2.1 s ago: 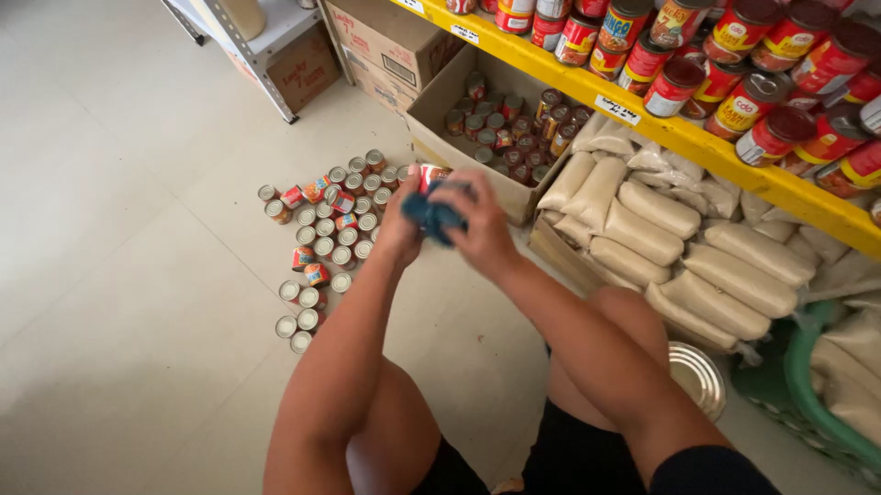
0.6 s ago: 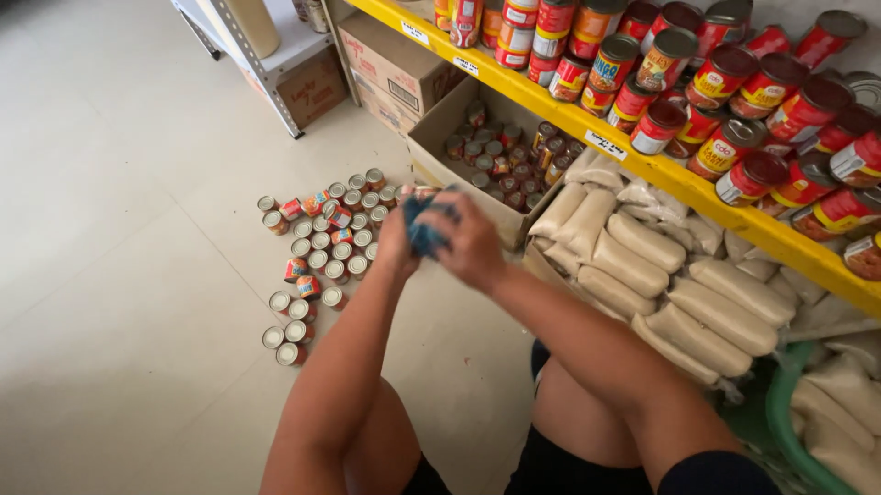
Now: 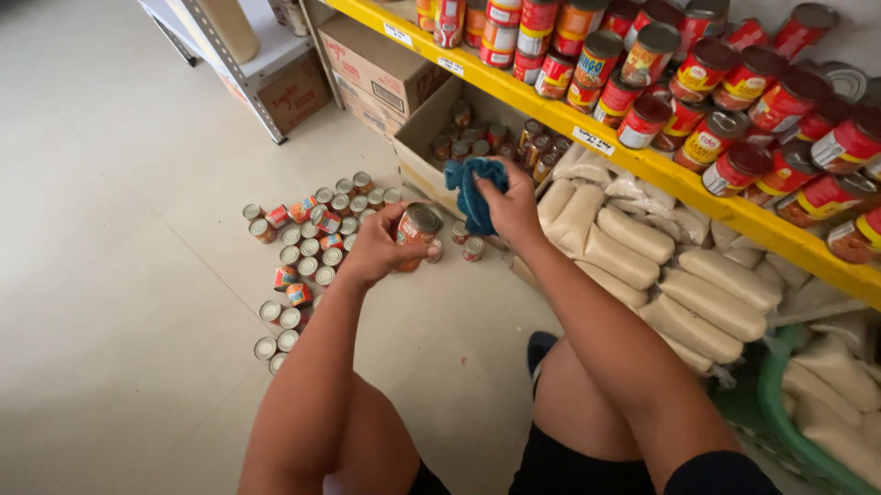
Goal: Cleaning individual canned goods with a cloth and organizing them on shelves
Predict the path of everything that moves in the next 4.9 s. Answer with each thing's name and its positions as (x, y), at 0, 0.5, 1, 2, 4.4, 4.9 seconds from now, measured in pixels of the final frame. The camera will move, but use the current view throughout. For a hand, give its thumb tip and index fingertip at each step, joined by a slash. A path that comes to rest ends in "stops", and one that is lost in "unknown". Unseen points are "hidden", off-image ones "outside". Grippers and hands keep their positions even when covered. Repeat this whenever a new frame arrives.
blue cloth: (475, 191) (424, 235) (424, 245) (444, 317) hidden (472, 343)
tall orange-brown labeled can: (414, 235) (403, 224) (403, 237) (404, 247) outside hidden
left hand: (433, 261)/(425, 210) (427, 237)/(420, 204) (418, 257)/(421, 218) (414, 262)/(401, 232) (855, 26)/outside (371, 168)/(379, 142)
right hand: (472, 180)/(472, 169) (428, 248)/(407, 226) (429, 258)/(409, 234) (455, 312)/(457, 303) unknown

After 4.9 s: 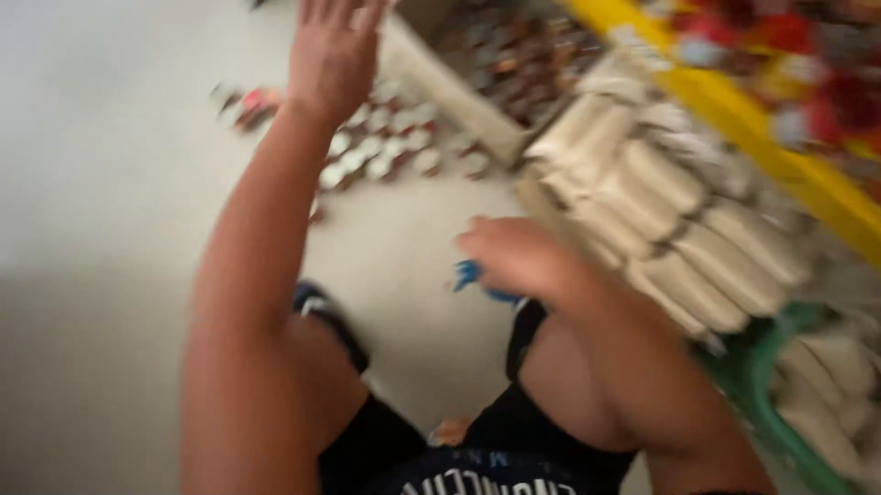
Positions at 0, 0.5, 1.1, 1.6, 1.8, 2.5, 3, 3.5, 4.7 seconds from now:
blue cloth: (476, 279) (488, 293) (485, 289) (506, 152) (544, 131) (445, 150) (438, 188) (445, 176) (452, 180)
short red-orange Bingo can: hidden (321, 204) (352, 163) (410, 89) (413, 143) (414, 143) (412, 141) (406, 144) (409, 161)
left hand: (375, 33)/outside (337, 226)/(315, 214) (360, 225)/(351, 205) (399, 108)/(398, 56) (432, 191)/(426, 120) (442, 174)/(442, 117) (424, 169)/(427, 106) (426, 180)/(429, 127) (409, 190)/(433, 141)
right hand: (492, 274)/(482, 257) (503, 296)/(486, 271) (501, 296)/(478, 270) (504, 150)/(505, 124) (533, 103)/(543, 85) (436, 188)/(422, 164) (451, 180)/(447, 159) (453, 164)/(453, 131) (461, 200)/(442, 161)

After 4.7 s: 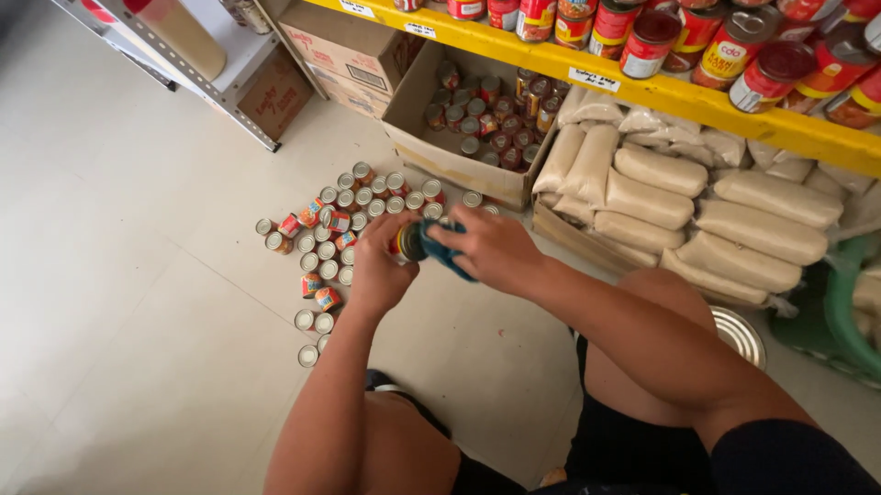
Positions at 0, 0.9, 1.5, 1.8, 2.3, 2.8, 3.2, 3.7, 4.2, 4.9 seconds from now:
blue cloth: (447, 246) (424, 248) (420, 262) (458, 215) (422, 225) (441, 234) (474, 194) (434, 207) (462, 187) (414, 243)
short red-orange Bingo can: (409, 241) (399, 230) (402, 241) (388, 240) (412, 234) (418, 232) (395, 219) (422, 226) (421, 224) (414, 227)
left hand: (415, 262)/(421, 219) (374, 184)/(412, 216) (392, 203)/(400, 239) (373, 199)/(409, 240) (395, 206)/(416, 246) (406, 206)/(417, 241) (385, 205)/(401, 203) (400, 196)/(425, 217) (385, 193)/(427, 216) (387, 196)/(412, 218)
right hand: (460, 259)/(435, 234) (442, 255)/(419, 228) (444, 280)/(414, 264) (469, 225)/(450, 196) (442, 242)/(424, 218) (453, 250)/(443, 228) (478, 195)/(473, 160) (437, 208)/(433, 192) (464, 184)/(467, 169) (422, 257)/(412, 250)

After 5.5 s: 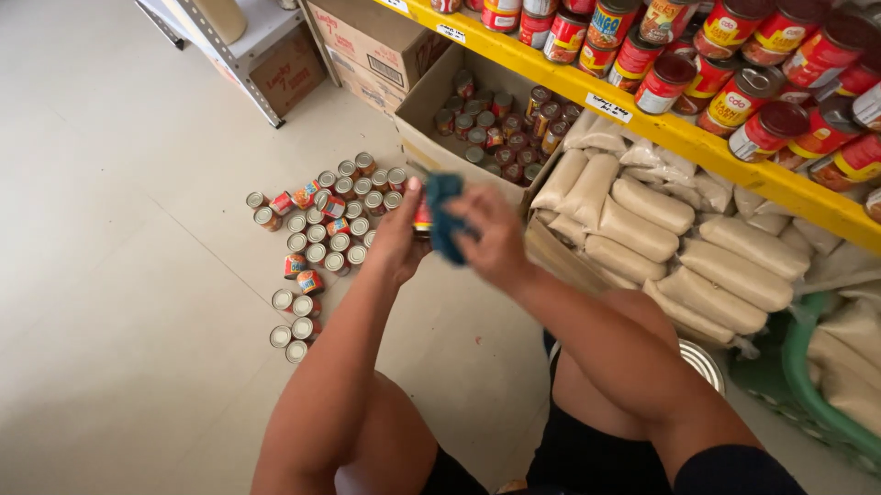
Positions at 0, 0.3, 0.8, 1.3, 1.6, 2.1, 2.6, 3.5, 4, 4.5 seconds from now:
blue cloth: (446, 216) (458, 197) (476, 183) (438, 210) (427, 227) (460, 201) (428, 226) (469, 202) (460, 206) (442, 209)
short red-orange Bingo can: (424, 213) (439, 213) (433, 209) (422, 218) (423, 214) (425, 208) (423, 206) (419, 204) (410, 202) (424, 208)
left hand: (415, 174)/(435, 200) (425, 178)/(442, 206) (410, 172)/(438, 199) (411, 174)/(432, 197) (409, 178)/(427, 200) (407, 170)/(431, 196) (405, 177)/(427, 202) (392, 165)/(426, 191) (382, 166)/(409, 190) (413, 180)/(433, 211)
right hand: (448, 226)/(446, 208) (461, 200)/(453, 183) (479, 176)/(475, 169) (449, 218)/(432, 201) (438, 233)/(426, 225) (463, 206)/(456, 186) (434, 237)/(421, 232) (468, 193)/(473, 181) (462, 199)/(458, 189) (446, 223)/(435, 198)

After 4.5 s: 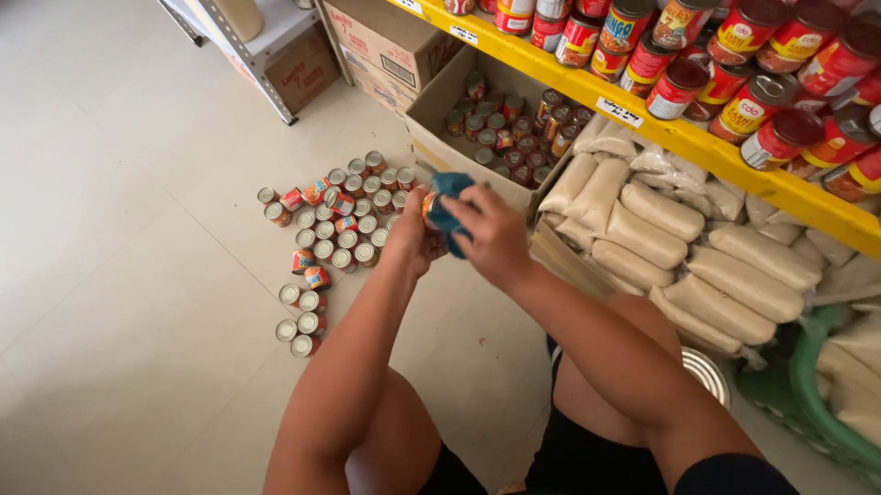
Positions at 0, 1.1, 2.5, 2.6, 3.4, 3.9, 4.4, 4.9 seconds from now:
blue cloth: (450, 210) (463, 231) (441, 222) (441, 226) (438, 227) (434, 232) (434, 228) (439, 263)
left hand: (422, 182)/(441, 212) (450, 211)/(440, 177) (440, 212)/(433, 182) (439, 213)/(432, 183) (437, 215)/(431, 186) (431, 215)/(425, 183) (430, 217)/(429, 185) (434, 224)/(439, 193)
right hand: (453, 224)/(443, 199) (461, 226)/(449, 203) (451, 235)/(438, 201) (450, 239)/(441, 205) (448, 242)/(441, 212) (445, 249)/(433, 216) (444, 247)/(433, 213) (441, 275)/(444, 247)

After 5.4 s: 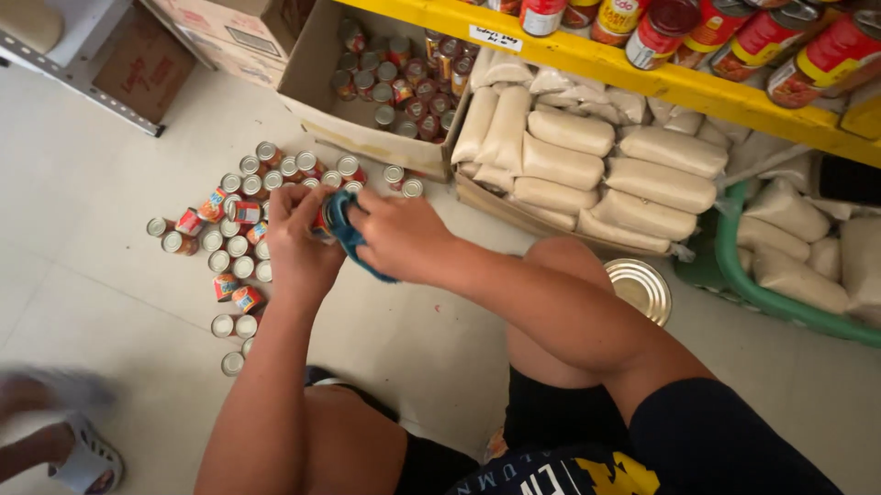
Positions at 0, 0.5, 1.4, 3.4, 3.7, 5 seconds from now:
blue cloth: (351, 235) (351, 234) (372, 261) hidden hidden (430, 251)
left hand: (349, 211)/(334, 191) (352, 220)/(338, 191) (344, 222)/(331, 194) (347, 256)/(328, 218) (309, 256)/(286, 239) (307, 271)/(292, 259)
right hand: (362, 248)/(355, 220) (365, 249)/(349, 218) (372, 261)/(360, 244) unknown

